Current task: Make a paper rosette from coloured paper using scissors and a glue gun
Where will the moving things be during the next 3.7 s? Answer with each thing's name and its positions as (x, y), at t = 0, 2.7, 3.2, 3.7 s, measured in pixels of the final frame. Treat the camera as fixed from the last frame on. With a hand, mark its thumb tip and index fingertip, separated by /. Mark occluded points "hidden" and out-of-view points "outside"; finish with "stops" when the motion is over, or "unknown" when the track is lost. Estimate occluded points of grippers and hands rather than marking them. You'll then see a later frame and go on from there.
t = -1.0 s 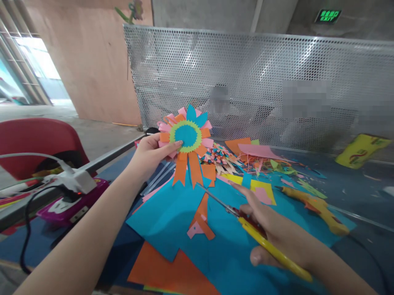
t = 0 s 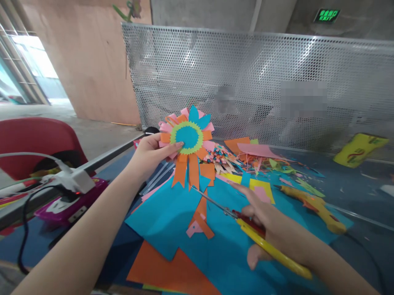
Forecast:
multicoloured paper rosette: (187, 138) (177, 123) (180, 125) (186, 129)
yellow and red handled scissors: (241, 220) hidden (249, 206) hidden
left hand: (182, 144)/(174, 150) (178, 137)/(173, 140) (177, 138)/(173, 142) (181, 141)/(177, 146)

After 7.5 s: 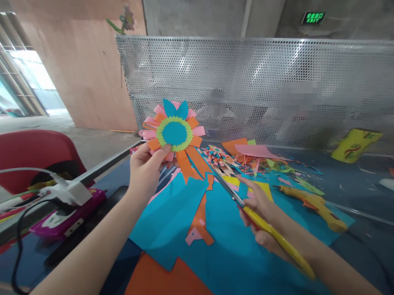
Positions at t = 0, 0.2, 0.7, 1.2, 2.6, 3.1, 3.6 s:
multicoloured paper rosette: (174, 134) (175, 134) (174, 134) (173, 133) (180, 136) (183, 139) (185, 140)
left hand: (173, 147)/(170, 151) (173, 147)/(169, 153) (171, 147)/(169, 152) (172, 147)/(168, 150) (178, 150)/(174, 154) (181, 152)/(176, 155) (183, 153)/(178, 155)

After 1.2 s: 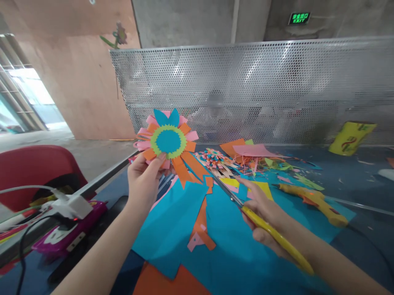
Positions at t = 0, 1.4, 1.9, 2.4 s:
multicoloured paper rosette: (168, 142) (175, 144) (178, 146) (180, 147)
left hand: (167, 155)/(164, 158) (173, 158)/(170, 161) (177, 159)/(172, 162) (179, 160)/(174, 163)

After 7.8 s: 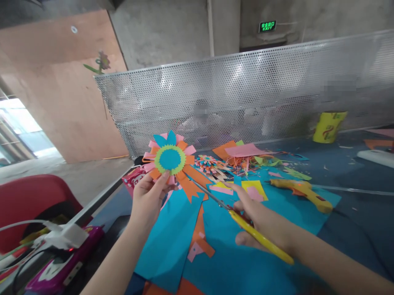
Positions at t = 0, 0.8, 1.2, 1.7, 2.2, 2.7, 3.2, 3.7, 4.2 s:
multicoloured paper rosette: (170, 160) (173, 160) (175, 162) (177, 163) (179, 164) (179, 165) (183, 166) (184, 167) (176, 164)
left hand: (171, 172)/(168, 170) (174, 173)/(172, 172) (176, 175)/(173, 174) (177, 175)/(175, 173) (179, 176)/(176, 175) (181, 176)/(178, 177) (184, 178)/(183, 178) (184, 178)/(184, 176) (177, 175)/(176, 176)

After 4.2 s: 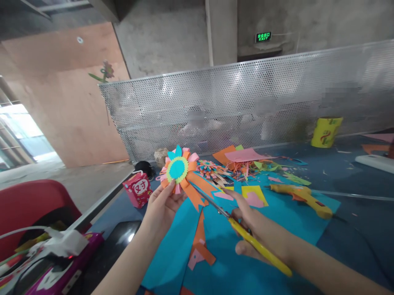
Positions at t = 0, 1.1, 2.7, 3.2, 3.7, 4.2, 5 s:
multicoloured paper rosette: (177, 170) (221, 196) (211, 186) (219, 182) (198, 178) (178, 170) (190, 180)
yellow and red handled scissors: (231, 220) hidden hidden (247, 185) (241, 189) (236, 202) (230, 222)
left hand: (178, 180)/(177, 182) (212, 217)/(215, 208) (206, 205)/(192, 179) (201, 195)/(206, 194) (193, 188)/(191, 183) (175, 180)/(170, 176) (187, 186)/(183, 183)

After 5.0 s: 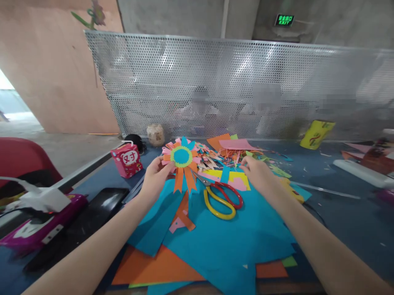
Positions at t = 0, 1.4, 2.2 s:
multicoloured paper rosette: (182, 157) (187, 162) (197, 163)
left hand: (178, 162)/(174, 159) (181, 167)/(180, 163) (186, 168)/(184, 161)

